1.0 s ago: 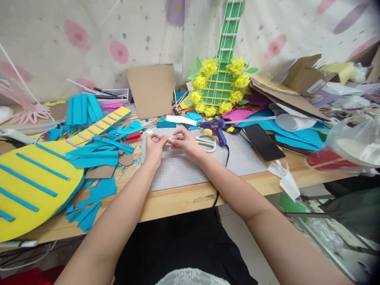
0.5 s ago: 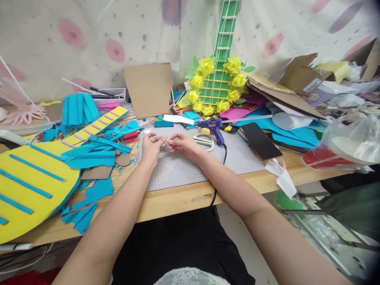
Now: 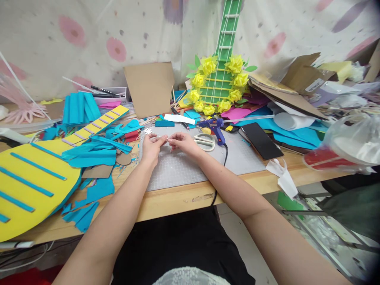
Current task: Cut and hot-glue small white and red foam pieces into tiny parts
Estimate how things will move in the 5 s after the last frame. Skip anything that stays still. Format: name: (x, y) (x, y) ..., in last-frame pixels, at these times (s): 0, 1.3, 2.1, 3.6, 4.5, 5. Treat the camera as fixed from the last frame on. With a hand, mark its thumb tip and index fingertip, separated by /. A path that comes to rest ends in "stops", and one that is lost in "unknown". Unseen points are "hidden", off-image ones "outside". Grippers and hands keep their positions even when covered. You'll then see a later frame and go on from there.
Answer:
small white foam piece: (167, 139) (167, 138) (168, 136) (171, 135) (160, 137) (159, 137)
left hand: (167, 136)/(155, 135) (167, 136)/(156, 134) (158, 129)/(156, 132) (162, 130)/(160, 138) (161, 131)/(159, 135) (156, 131)/(153, 134)
right hand: (165, 141)/(169, 142) (166, 140)/(168, 143) (166, 139)/(168, 141) (171, 139)/(169, 140) (206, 138)/(210, 144) (208, 131)/(213, 131)

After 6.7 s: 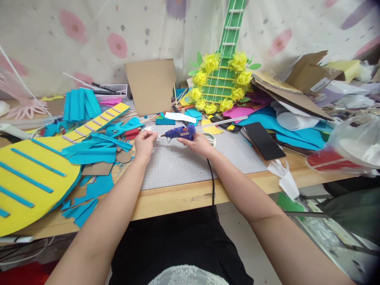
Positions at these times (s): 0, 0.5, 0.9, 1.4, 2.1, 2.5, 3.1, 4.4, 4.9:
blue hot glue gun: (183, 133) (184, 133) (186, 131) (186, 132) (187, 131) (185, 132) (208, 122) (224, 129) (224, 129)
left hand: (157, 133)/(155, 136) (159, 134)/(157, 136) (160, 133)/(158, 134) (161, 132)/(159, 133) (162, 132)/(159, 134) (161, 131)/(158, 134) (158, 130)/(155, 133) (161, 131)/(160, 131) (166, 131)/(161, 136)
right hand: (177, 139)/(180, 138) (177, 139)/(180, 139) (180, 137)/(184, 140) (179, 138)/(182, 139) (180, 137)/(184, 141) (179, 138)/(182, 140) (200, 127)/(202, 132) (167, 138)/(169, 140) (165, 139)/(166, 141)

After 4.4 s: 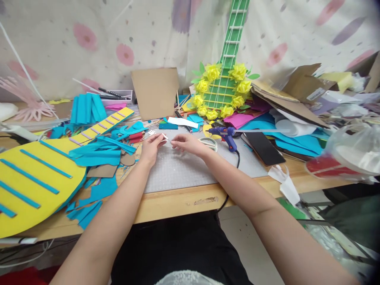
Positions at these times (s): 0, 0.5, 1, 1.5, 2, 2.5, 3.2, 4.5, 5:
left hand: (165, 135)/(164, 135) (170, 135)/(165, 139) (163, 129)/(165, 136) (167, 135)/(162, 134) (160, 128)/(161, 134) (167, 136)/(159, 135) (166, 132)/(160, 133) (168, 137)/(157, 134) (169, 137)/(160, 135)

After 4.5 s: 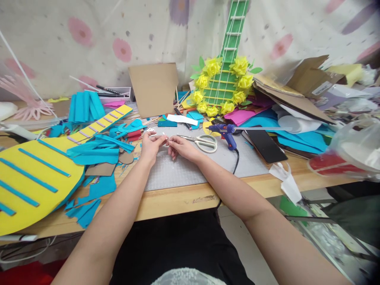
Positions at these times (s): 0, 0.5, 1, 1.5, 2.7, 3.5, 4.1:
white-handled scissors: (204, 143) (204, 143) (204, 143) (204, 143) (183, 143) (181, 143) (191, 137)
left hand: (167, 135)/(155, 132) (168, 135)/(158, 133) (168, 135)/(157, 133) (163, 136)/(156, 134) (174, 141)/(166, 131) (175, 141)/(164, 132) (171, 137)/(161, 131)
right hand: (167, 142)/(168, 145) (168, 142)/(168, 146) (167, 146)/(168, 148) (175, 139)/(176, 144) (177, 152)/(182, 139) (176, 149)/(182, 143) (182, 140)/(188, 140)

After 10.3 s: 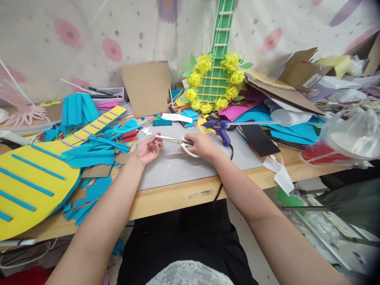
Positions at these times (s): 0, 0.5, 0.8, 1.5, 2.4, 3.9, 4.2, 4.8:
left hand: (155, 136)/(159, 131) (156, 136)/(158, 134) (156, 136)/(157, 135) (156, 136)/(157, 137) stops

